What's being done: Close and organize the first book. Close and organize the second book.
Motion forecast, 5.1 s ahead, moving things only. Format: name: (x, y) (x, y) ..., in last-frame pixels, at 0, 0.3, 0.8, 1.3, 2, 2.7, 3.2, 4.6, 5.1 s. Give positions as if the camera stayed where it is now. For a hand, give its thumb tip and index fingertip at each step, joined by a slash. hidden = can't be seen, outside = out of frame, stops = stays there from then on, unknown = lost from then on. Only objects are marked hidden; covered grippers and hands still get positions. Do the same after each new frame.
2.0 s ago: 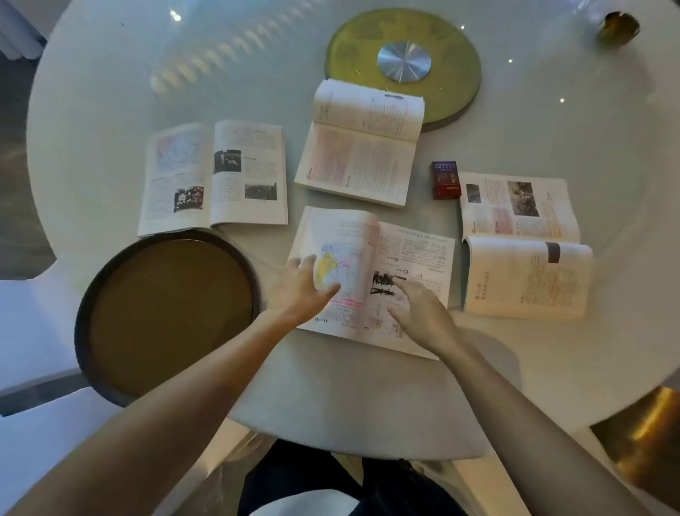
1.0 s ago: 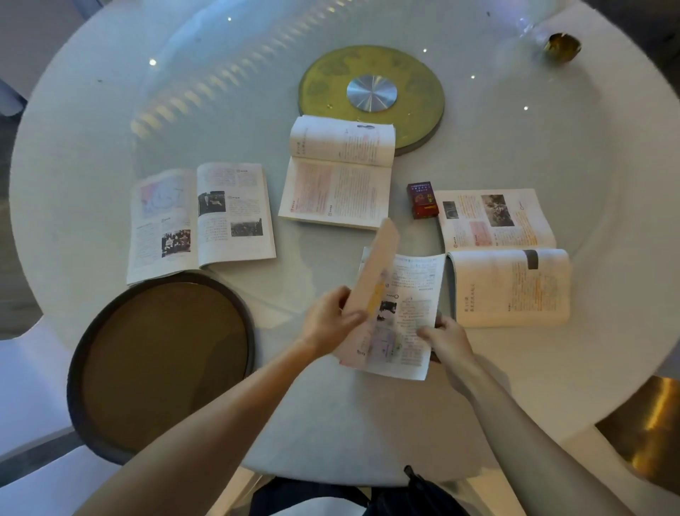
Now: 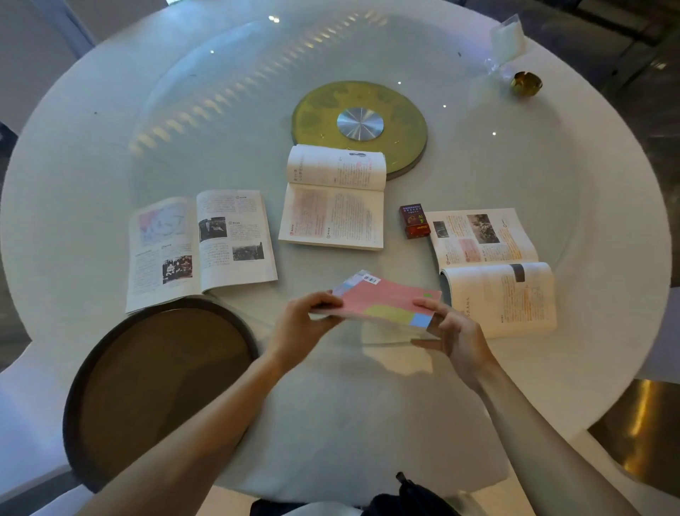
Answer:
world history textbook with warship cover: (379, 301) (371, 290) (370, 324) (361, 320) (356, 316) stops
Chinese history textbook with horse chariot cover: (492, 268) (492, 268) (492, 268) (492, 268) (492, 268) (486, 284) (485, 291) (477, 304) (440, 307)
left hand: (342, 320)/(340, 306) (337, 278)/(328, 266) (326, 319)/(323, 293) (323, 316)/(322, 304) (434, 296)/(422, 292) (457, 310)/(452, 315) (439, 288)/(428, 291) (456, 305)/(449, 301) (408, 304)/(402, 298)
right hand: (435, 325)/(412, 309) (413, 290)/(414, 293) (402, 310)/(395, 309) (392, 314)/(404, 318) (503, 291)/(499, 288) (549, 317)/(543, 327) (553, 307)/(546, 305) (517, 322)/(522, 320) (478, 323)/(471, 322)

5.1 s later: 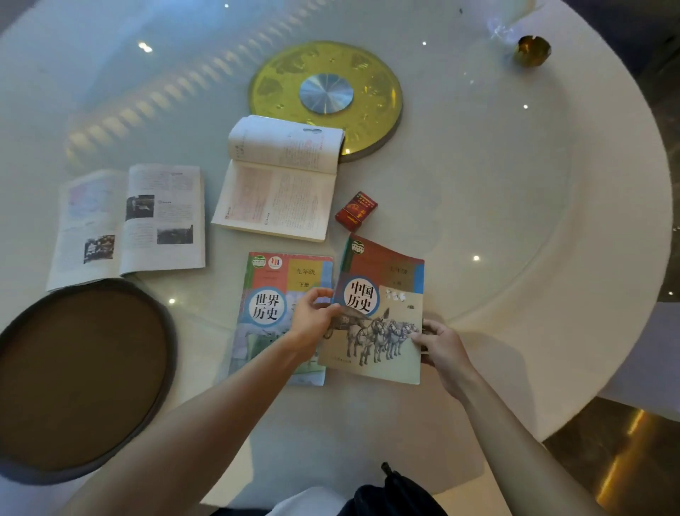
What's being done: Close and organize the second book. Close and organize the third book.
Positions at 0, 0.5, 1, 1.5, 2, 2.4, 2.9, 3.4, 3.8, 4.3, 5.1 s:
Chinese history textbook with horse chariot cover: (376, 311) (294, 315) (289, 316) stops
Chinese history textbook with golden relief cover: (280, 176) (280, 176) (280, 176) (280, 176) (282, 174) (283, 176) (271, 186) (270, 221) (275, 215) (277, 203) (274, 181)
left hand: (334, 306)/(330, 299) (248, 321)/(247, 314) (245, 320)/(251, 320) (232, 271)/(228, 262) (231, 211)/(219, 212) (222, 204)/(223, 209) (208, 202)/(207, 208) (201, 226)/(202, 226) (213, 204)/(221, 208) (231, 214)/(226, 220) (247, 180)/(239, 172)
right hand: (411, 333)/(404, 331) (332, 324)/(329, 320) (327, 319)/(328, 333) (325, 285)/(325, 299) (314, 215)/(316, 221) (320, 219)/(324, 224) (315, 203)/(312, 201) (322, 232)/(324, 234) (318, 211)/(314, 206) (327, 198)/(339, 195) (310, 191)/(313, 197)

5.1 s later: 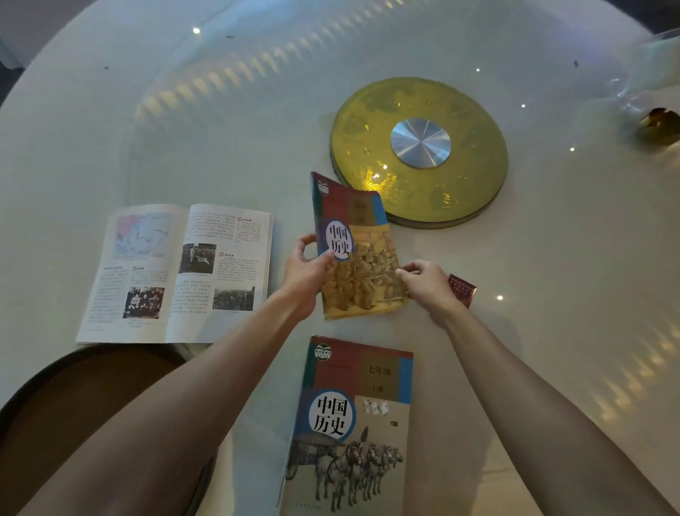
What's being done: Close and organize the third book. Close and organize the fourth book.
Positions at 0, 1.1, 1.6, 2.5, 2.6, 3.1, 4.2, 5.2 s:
Chinese history textbook with golden relief cover: (357, 251) (355, 424) (344, 454) (354, 412) (357, 392) (357, 363) stops
world history book with plain tan cover: (177, 273) (177, 273) (177, 273) (177, 273) (177, 273) (177, 273) (196, 275) (235, 281)
left hand: (332, 253)/(322, 239) (312, 412)/(306, 384) (304, 447)/(305, 416) (319, 408)/(323, 389) (323, 393)/(327, 374) (284, 343)/(286, 332) (103, 314)/(86, 310) (203, 314)/(206, 303)
right hand: (398, 269)/(397, 273) (400, 427)/(394, 423) (402, 458)/(400, 444) (409, 417)/(399, 418) (412, 400)/(402, 402) (387, 355)/(399, 337) (185, 328)/(192, 293) (249, 300)/(237, 296)

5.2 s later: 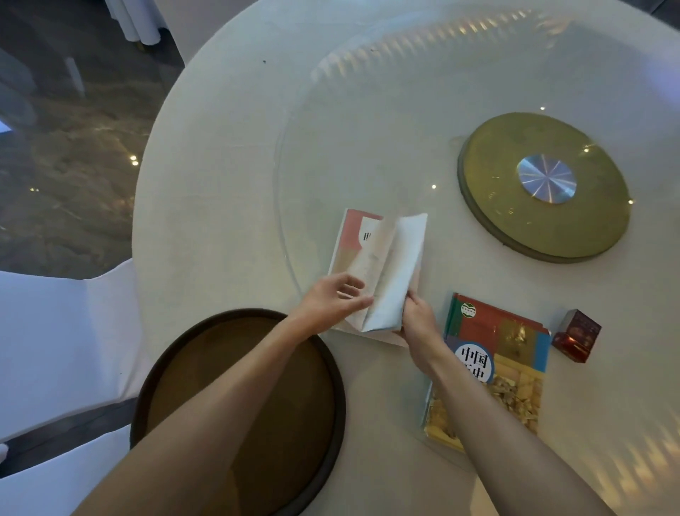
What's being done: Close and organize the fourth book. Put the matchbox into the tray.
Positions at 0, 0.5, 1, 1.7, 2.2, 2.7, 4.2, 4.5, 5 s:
world history book with plain tan cover: (374, 275) (374, 277) (376, 281) (460, 319) (497, 373) (490, 382) stops
left hand: (373, 300)/(364, 290) (342, 284)/(320, 276) (355, 290)/(352, 276) (439, 335)/(441, 308) (472, 388)/(463, 360) (452, 389)/(444, 386) (471, 370)/(452, 349) (547, 347)/(532, 333) (585, 366)/(590, 371)
right hand: (398, 294)/(383, 289) (416, 308)/(406, 310) (411, 316)/(407, 316) (504, 352)/(496, 349) (544, 404)/(543, 406) (539, 422)/(531, 420) (536, 416)/(538, 431) (582, 394)/(571, 391) (611, 336)/(603, 311)

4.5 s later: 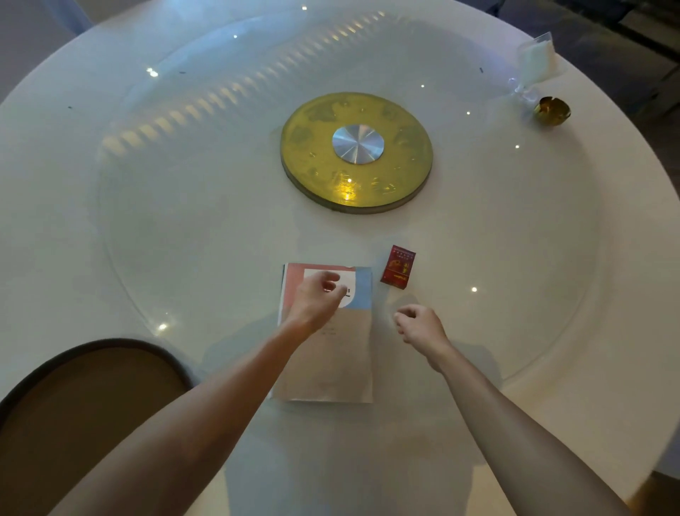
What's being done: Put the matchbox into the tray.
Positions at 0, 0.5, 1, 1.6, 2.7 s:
small red matchbox: (398, 266) (399, 266) (407, 272) (381, 260) (117, 426)
left hand: (345, 283)/(341, 276) (401, 290)/(401, 292) (403, 282)/(394, 272) (360, 276)/(353, 258) (80, 440)/(76, 433)
right hand: (399, 313)/(397, 315) (419, 258)/(415, 240) (424, 266)/(425, 265) (397, 257)/(404, 253) (112, 430)/(133, 416)

